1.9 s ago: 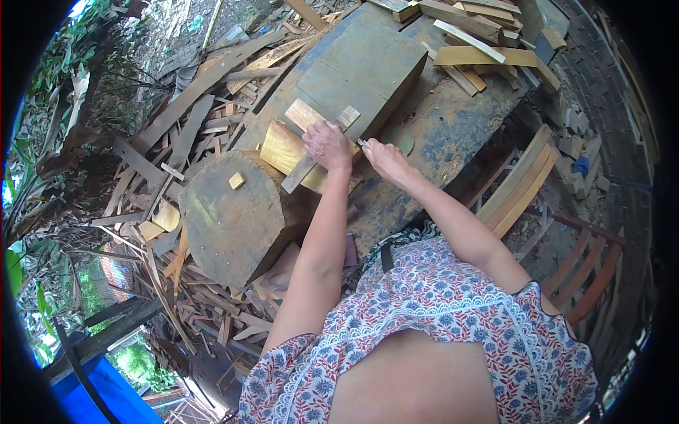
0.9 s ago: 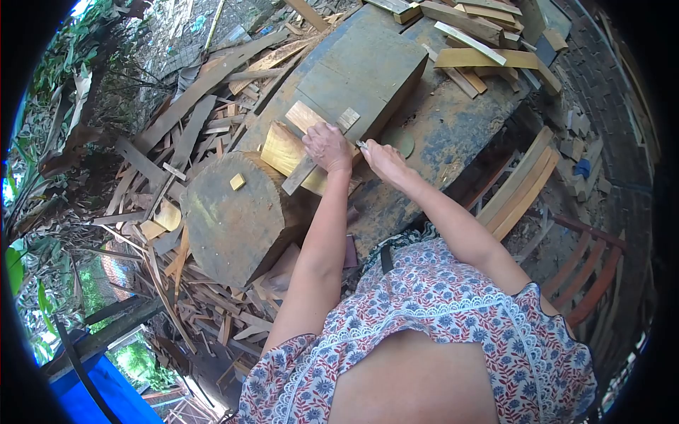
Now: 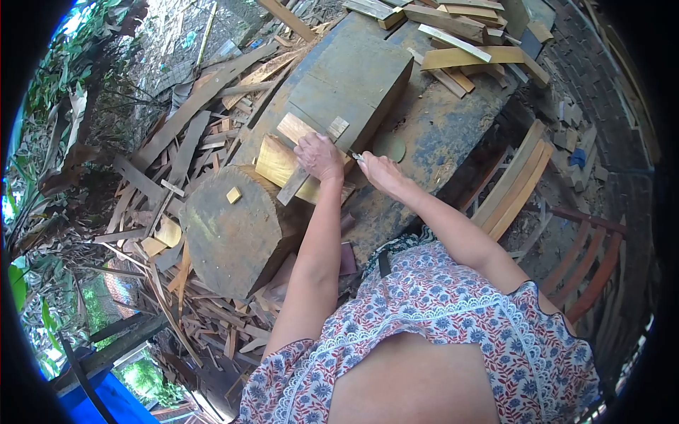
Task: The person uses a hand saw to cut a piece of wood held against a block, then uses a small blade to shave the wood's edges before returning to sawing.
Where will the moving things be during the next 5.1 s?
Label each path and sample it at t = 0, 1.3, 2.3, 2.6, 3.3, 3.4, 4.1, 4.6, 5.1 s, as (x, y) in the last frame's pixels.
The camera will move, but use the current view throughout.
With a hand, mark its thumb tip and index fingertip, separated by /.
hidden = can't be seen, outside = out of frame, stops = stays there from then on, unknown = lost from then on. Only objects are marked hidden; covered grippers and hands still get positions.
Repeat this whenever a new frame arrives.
hand saw with thin dark blade: (338, 144) (348, 149) (336, 142) (322, 129) (332, 126) (341, 132) (350, 156) (326, 138) (318, 130)
right hand: (359, 161)/(367, 162) (378, 175)/(383, 173) (364, 171)/(373, 174) (351, 158)/(360, 163) (366, 155)/(373, 155) (372, 164)/(379, 163) (386, 188)/(390, 185) (362, 167)/(370, 164) (354, 159)/(361, 156)

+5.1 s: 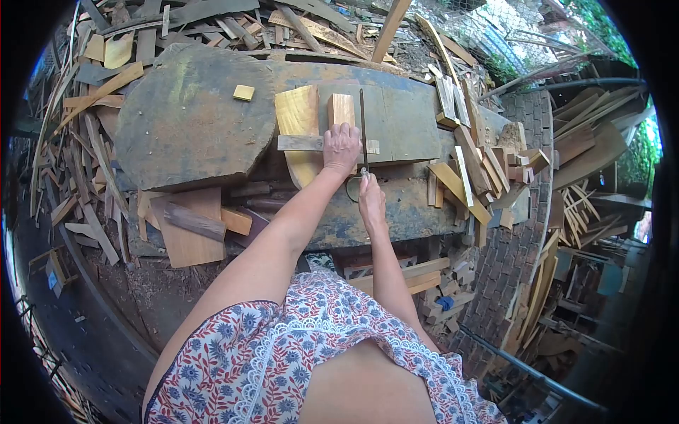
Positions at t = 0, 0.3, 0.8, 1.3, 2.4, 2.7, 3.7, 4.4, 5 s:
hand saw with thin dark blade: (364, 136) (365, 166) (365, 169) (365, 165) (366, 172) (364, 135) (365, 152) (365, 131) (372, 167)
right hand: (365, 180)/(366, 182) (366, 208)/(365, 210) (364, 209)/(363, 211) (365, 206)/(365, 207) (364, 214)/(366, 214) (364, 181)/(365, 182) (364, 195)/(366, 197) (366, 170)/(365, 175) (370, 207)/(367, 208)

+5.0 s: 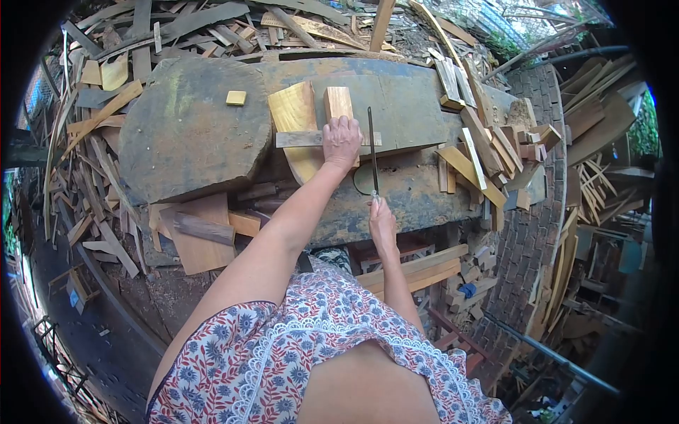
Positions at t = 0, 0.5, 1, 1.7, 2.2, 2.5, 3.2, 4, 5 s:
hand saw with thin dark blade: (373, 157) (373, 145) (371, 140) (370, 135) (372, 139) (371, 123) (371, 135) (371, 126) (372, 132)
right hand: (375, 199)/(373, 200) (374, 188)/(374, 192) (371, 183)/(373, 185) (373, 178)/(374, 181) (374, 179)/(374, 185) (372, 165)/(372, 171) (372, 175)/(373, 180) (373, 166)/(372, 173) (373, 172)/(371, 179)

